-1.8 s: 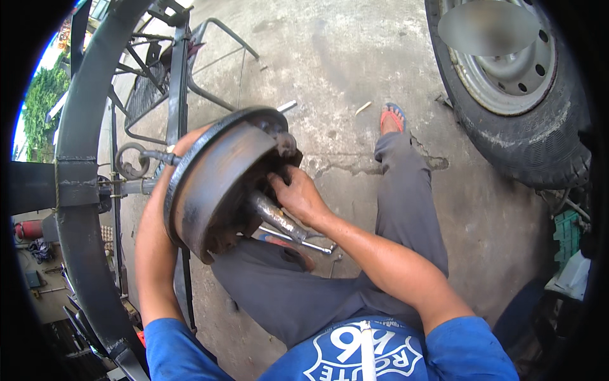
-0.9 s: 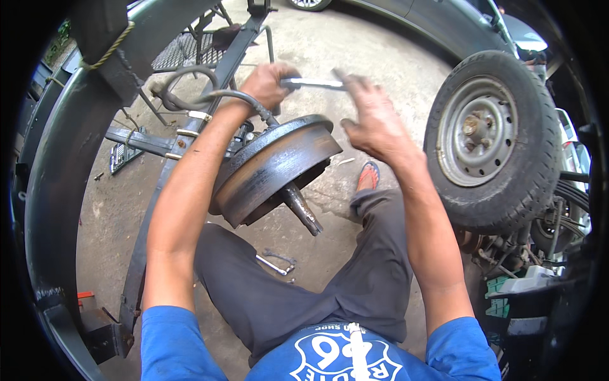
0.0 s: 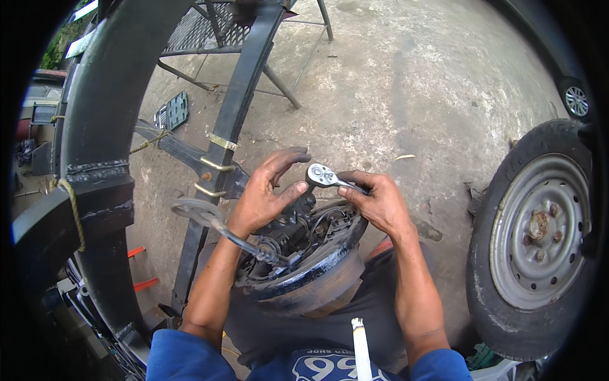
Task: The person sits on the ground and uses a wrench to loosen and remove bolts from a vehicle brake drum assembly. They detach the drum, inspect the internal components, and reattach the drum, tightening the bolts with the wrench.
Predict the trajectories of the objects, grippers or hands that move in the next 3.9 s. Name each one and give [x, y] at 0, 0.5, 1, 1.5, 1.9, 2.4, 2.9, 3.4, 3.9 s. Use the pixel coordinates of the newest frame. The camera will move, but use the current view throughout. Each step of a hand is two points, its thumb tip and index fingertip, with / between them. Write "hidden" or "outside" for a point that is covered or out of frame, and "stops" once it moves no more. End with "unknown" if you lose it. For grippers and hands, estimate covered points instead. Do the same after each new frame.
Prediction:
brake drum assembly with spindle: [303, 262] [316, 257] [322, 253] [319, 253] [330, 248] [296, 244] [291, 246] [292, 239] [292, 239]
chrome ratchet wrench: [338, 182] [339, 196] [359, 190] [339, 205] [354, 185] [372, 159] [358, 131] [341, 100] hidden
left hand: [310, 192]/[308, 160] [256, 246]/[256, 246] [273, 253]/[271, 251] [272, 254]/[269, 254] [280, 242]/[271, 238] [265, 227]/[255, 223] [249, 222]/[239, 219] [347, 273]/[341, 270] [327, 217]/[325, 213]
right hand: [339, 192]/[338, 178] [349, 205]/[345, 193] [343, 202]/[338, 195] [337, 210]/[347, 198] [359, 190]/[350, 182] [339, 172]/[351, 165] [332, 151]/[328, 154] [306, 149]/[314, 152] [318, 147]/[312, 148]

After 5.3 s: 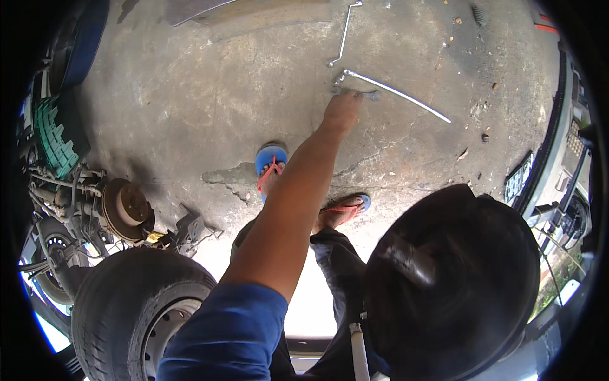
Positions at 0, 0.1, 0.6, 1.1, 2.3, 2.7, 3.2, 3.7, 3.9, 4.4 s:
chrome ratchet wrench: hidden hidden hidden [366, 312] [364, 300] [360, 284] [390, 329] [390, 324] [360, 293] [394, 325]
small dark spanner: [360, 93] [362, 94] [325, 218] [322, 268] [340, 263] [318, 268] [316, 279] [316, 274] [323, 270] [317, 269]
left hand: [352, 108]/[360, 93] [348, 105]/[355, 92] [304, 210]/[303, 203] [355, 272]/[375, 254] [371, 257]/[372, 244] [378, 256]/[386, 236] [380, 259]/[388, 244] stops
right hand: [405, 321]/[415, 294] [404, 320]/[414, 294] [414, 335]/[419, 299] [418, 324]/[413, 278] [400, 297]/[407, 277] [394, 296]/[400, 276] [420, 294]/[412, 272] [412, 292]/[410, 271] [398, 303]/[409, 276] [410, 298]/[408, 275]

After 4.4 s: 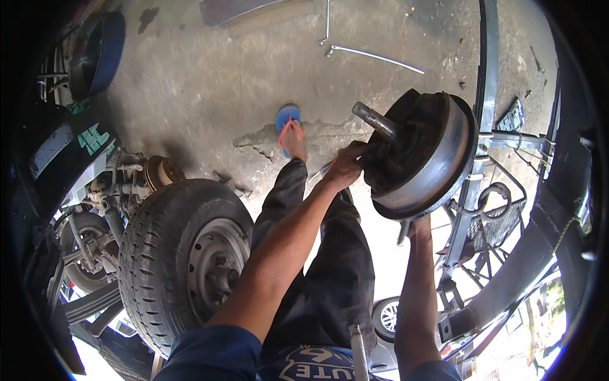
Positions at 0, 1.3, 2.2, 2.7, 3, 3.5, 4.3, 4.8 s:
chrome ratchet wrench: [403, 231] hidden [398, 235] [410, 234] [368, 208] [380, 228] [376, 225] [382, 228]
right hand: [410, 201]/[406, 187] [393, 204]/[400, 186] [403, 204]/[402, 189] [411, 209]/[402, 194] [393, 204]/[400, 188] [394, 212]/[393, 201] [390, 211]/[387, 199] [393, 214]/[387, 204]

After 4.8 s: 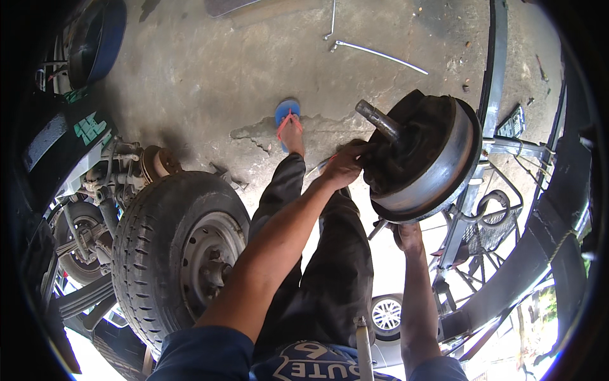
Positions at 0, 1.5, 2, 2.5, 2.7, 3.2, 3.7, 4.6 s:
chrome ratchet wrench: [379, 228] hidden hidden hidden hidden [370, 219] [380, 241] [369, 213]
right hand: [390, 214]/[384, 204] [381, 205]/[384, 196] [379, 202]/[380, 191] [372, 203]/[372, 198] [372, 198]/[373, 193] [378, 217]/[376, 209] [383, 223]/[379, 218] [377, 207]/[373, 204]

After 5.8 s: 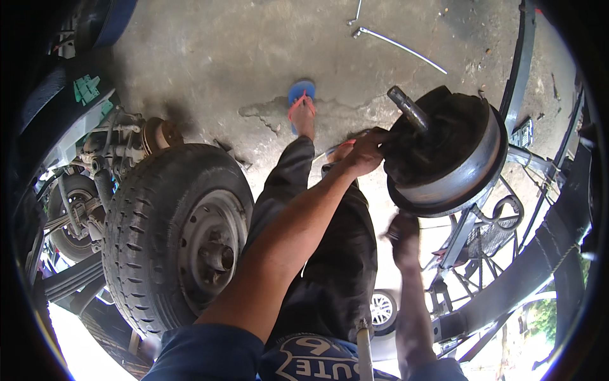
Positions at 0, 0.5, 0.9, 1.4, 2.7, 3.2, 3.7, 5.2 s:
chrome ratchet wrench: [391, 231] [383, 182] [377, 202] [389, 227] hidden [378, 192] [380, 210] [390, 228]
right hand: [400, 213]/[395, 212] [387, 185]/[387, 182] [389, 199]/[387, 198] [396, 216]/[392, 217] [378, 185]/[379, 176] [386, 191]/[382, 189] [391, 206]/[387, 204] [393, 211]/[388, 212]

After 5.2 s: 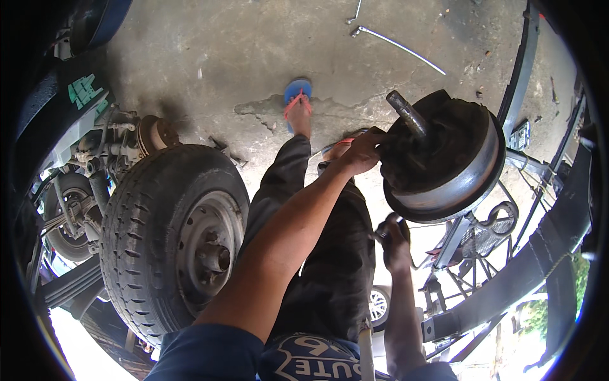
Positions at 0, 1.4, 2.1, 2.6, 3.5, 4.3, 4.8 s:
chrome ratchet wrench: [385, 229] [377, 201] [378, 184] hidden hidden [370, 193] [399, 239]
left hand: [387, 150]/[396, 140] [387, 153]/[398, 144] [391, 152]/[398, 146] [389, 149]/[395, 144] [373, 134]/[378, 130] [376, 138]/[379, 136] [377, 141]/[377, 138]
right hand: [389, 213]/[383, 213] [378, 203]/[375, 195] [378, 191]/[376, 188] [377, 183]/[379, 176] [387, 188]/[383, 187] [370, 191]/[369, 191] [406, 245]/[389, 241]

